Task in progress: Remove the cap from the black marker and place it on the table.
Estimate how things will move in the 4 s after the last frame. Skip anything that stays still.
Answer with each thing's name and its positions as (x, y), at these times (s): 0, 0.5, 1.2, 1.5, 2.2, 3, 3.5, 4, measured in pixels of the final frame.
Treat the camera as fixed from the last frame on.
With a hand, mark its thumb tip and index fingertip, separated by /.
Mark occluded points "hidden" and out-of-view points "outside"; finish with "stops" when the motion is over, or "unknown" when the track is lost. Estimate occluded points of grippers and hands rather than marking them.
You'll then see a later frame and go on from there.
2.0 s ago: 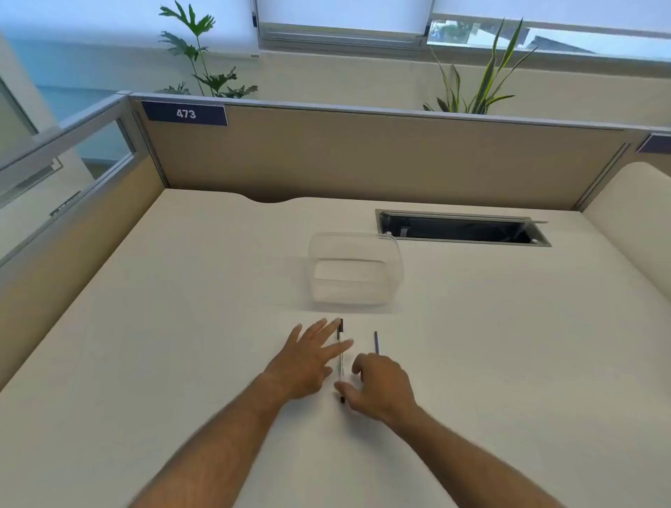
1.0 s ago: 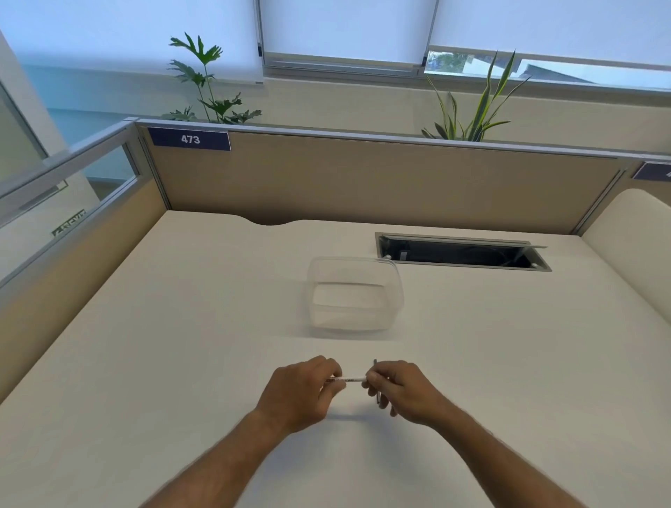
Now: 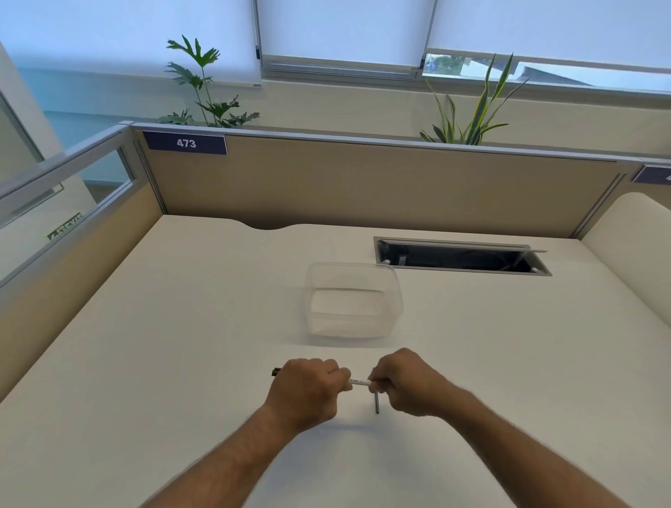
left hand: (341, 390)/(334, 391) (357, 380)/(352, 375) (358, 371)/(353, 375) (354, 371)/(340, 374) (362, 368)/(347, 368) (365, 371)/(349, 371) (363, 372)/(345, 372) (366, 370)/(353, 370)
right hand: (380, 379)/(370, 387) (386, 376)/(378, 379) (380, 376)/(381, 367) (370, 380)/(365, 363) (378, 376)/(386, 367) (393, 370)/(390, 370) (383, 371)/(384, 381) (395, 373)/(393, 376)

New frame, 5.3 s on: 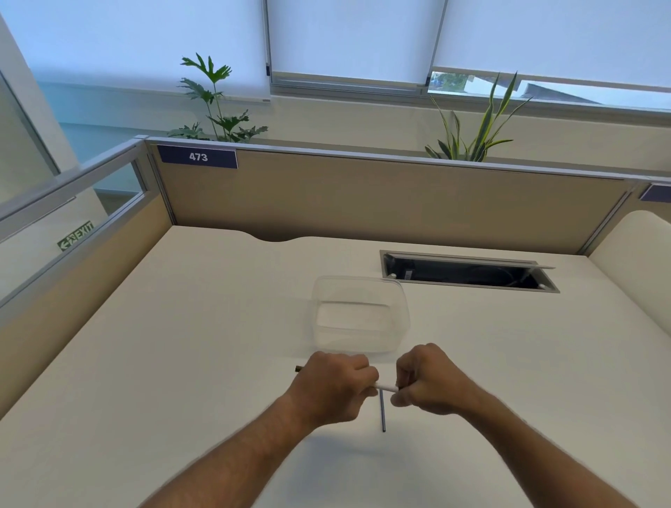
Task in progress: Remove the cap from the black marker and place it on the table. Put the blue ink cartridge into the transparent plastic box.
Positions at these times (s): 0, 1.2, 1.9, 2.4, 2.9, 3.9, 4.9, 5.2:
white marker barrel with black tip: (350, 380) (345, 383) (333, 377) (328, 376) (333, 381) (336, 386) (367, 367) (359, 366)
black cap: hidden hidden (412, 367) (421, 397) (415, 402) hidden hidden hidden
left hand: (371, 392)/(361, 388) (364, 378)/(365, 382) (354, 372)/(353, 374) (348, 367)/(346, 370) (353, 371)/(350, 373) (348, 374)/(338, 373) (349, 381)/(346, 378) (333, 393)/(327, 368)
right hand: (394, 399)/(406, 396) (395, 380)/(392, 381) (408, 379)/(413, 373) (417, 403)/(426, 417) (413, 401)/(428, 416) (375, 411)/(391, 417) (373, 355)/(400, 333) (361, 361)/(371, 325)

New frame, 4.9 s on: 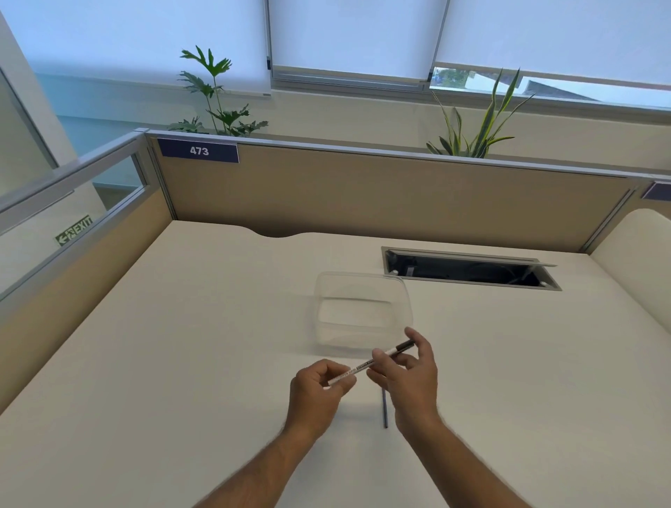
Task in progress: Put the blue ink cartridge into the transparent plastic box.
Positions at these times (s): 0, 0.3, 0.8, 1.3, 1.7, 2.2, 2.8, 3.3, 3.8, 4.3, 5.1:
white marker barrel with black tip: (370, 363) (363, 362) (357, 371) (353, 387) (358, 366) (357, 383) (359, 372) (356, 381) (362, 371) (363, 370) (409, 346)
dark blue ink cartridge: hidden hidden hidden hidden hidden hidden hidden hidden hidden (342, 389) (346, 342)
left hand: (352, 377)/(349, 374) (336, 389)/(329, 364) (321, 389)/(309, 357) (319, 385)/(308, 358) (319, 386)/(308, 360) (319, 384)/(309, 351) (319, 381)/(309, 348) (320, 381)/(310, 349) (325, 405)/(327, 373) (359, 390)/(353, 388) (349, 356)/(349, 347)
right hand: (377, 352)/(404, 330) (364, 358)/(375, 322) (358, 368)/(361, 333) (355, 382)/(350, 350) (360, 370)/(359, 336) (359, 383)/(354, 350) (359, 373)/(356, 337) (359, 381)/(354, 347) (368, 371)/(364, 334) (367, 371)/(364, 333) (420, 341)/(433, 311)

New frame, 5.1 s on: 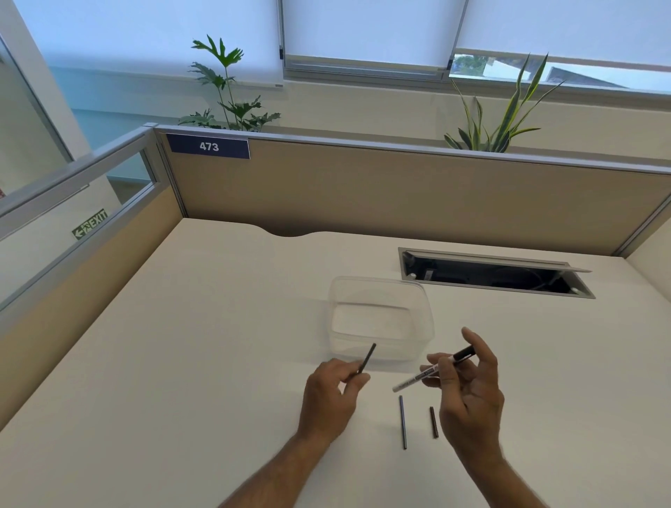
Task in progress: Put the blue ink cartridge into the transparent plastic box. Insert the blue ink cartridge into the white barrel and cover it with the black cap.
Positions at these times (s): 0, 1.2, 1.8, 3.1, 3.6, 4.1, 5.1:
white marker barrel with black tip: (434, 369) (423, 357) (370, 359) (359, 375) (381, 391) (378, 389) (377, 376)
blue ink cartridge: (403, 422) (403, 422) (403, 422) (398, 413) (396, 363) (397, 365) (427, 331)
dark blue ink cartridge: (364, 362) (347, 313) stops
left hand: (366, 373)/(365, 362) (387, 367)/(392, 345) (378, 351)/(381, 344) (368, 376)/(371, 375) (388, 372)/(390, 361) (391, 374)/(395, 364) (389, 373)/(389, 358)
right hand: (447, 362)/(463, 331) (445, 355)/(454, 346) (396, 397)/(409, 411) (397, 412)/(409, 419) (397, 370)/(397, 379) (387, 364)/(388, 375) (424, 337)/(426, 323)

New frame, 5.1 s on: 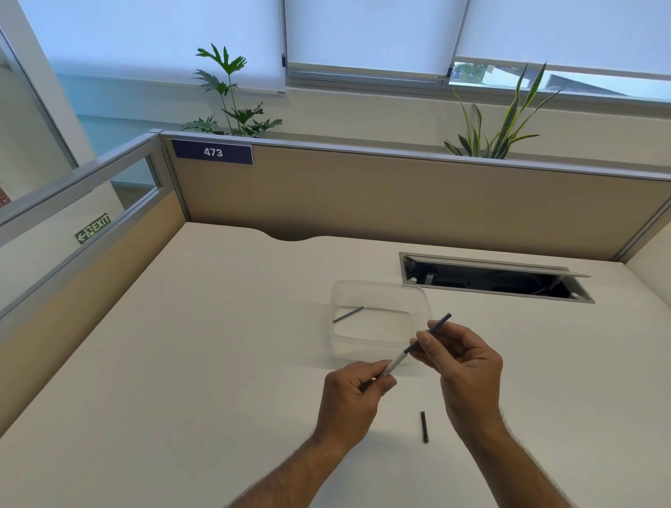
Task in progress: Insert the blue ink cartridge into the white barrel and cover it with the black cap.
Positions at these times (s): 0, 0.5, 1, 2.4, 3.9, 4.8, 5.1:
white marker barrel with black tip: (379, 378) (381, 378) (371, 374) (375, 376) (376, 385) (360, 391) (363, 400)
black cap: (425, 426) (425, 426) (425, 426) (411, 350) (419, 371) hidden hidden
blue ink cartridge: (428, 333) (411, 347) hidden hidden hidden hidden hidden
left hand: (391, 376)/(391, 360) (395, 375)/(396, 356) (385, 370)/(388, 361) (385, 374)/(387, 358) (390, 383)/(396, 367) (382, 386)/(387, 384) (378, 392)/(380, 406)
right hand: (425, 339)/(427, 326) (404, 354)/(405, 343) (421, 379)/(429, 381) (413, 357)/(415, 344) (416, 378)/(415, 363) (409, 387)/(414, 386) (411, 396)/(416, 401)

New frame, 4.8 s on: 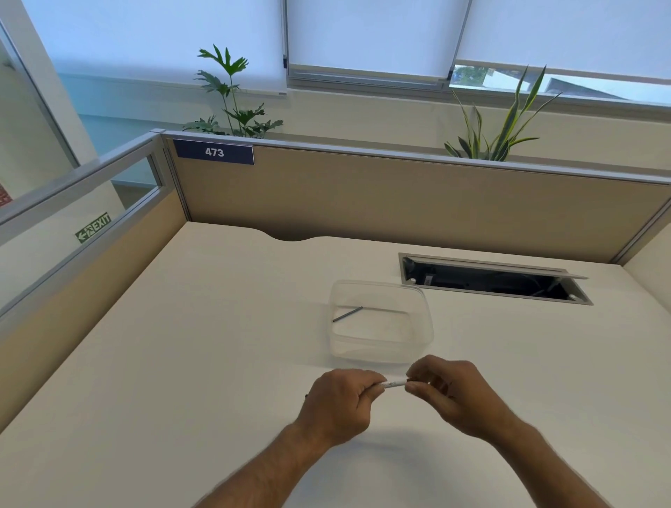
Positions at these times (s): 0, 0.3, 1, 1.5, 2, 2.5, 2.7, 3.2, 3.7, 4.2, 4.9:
white marker barrel with black tip: (359, 390) (362, 398) (363, 392) (359, 379) (364, 387) (363, 388) (358, 380) (360, 377) (359, 390) (364, 390) (366, 402)
left hand: (380, 385)/(385, 383) (376, 390)/(378, 404) (384, 387)/(383, 402) (386, 386)/(388, 376) (385, 381)/(382, 393) (385, 389)/(382, 392) (383, 388)/(386, 382) (383, 385)/(385, 383) (380, 381)/(379, 391) (391, 391)/(387, 391) (380, 390)/(384, 408)
right hand: (406, 386)/(412, 385) (409, 394)/(414, 399) (414, 384)/(417, 391) (412, 376)/(416, 405) (416, 396)/(409, 384) (415, 396)/(408, 401) (411, 393)/(404, 405) (405, 379)/(409, 416) (409, 391)/(405, 389) (416, 383)/(426, 424) (413, 394)/(420, 405)

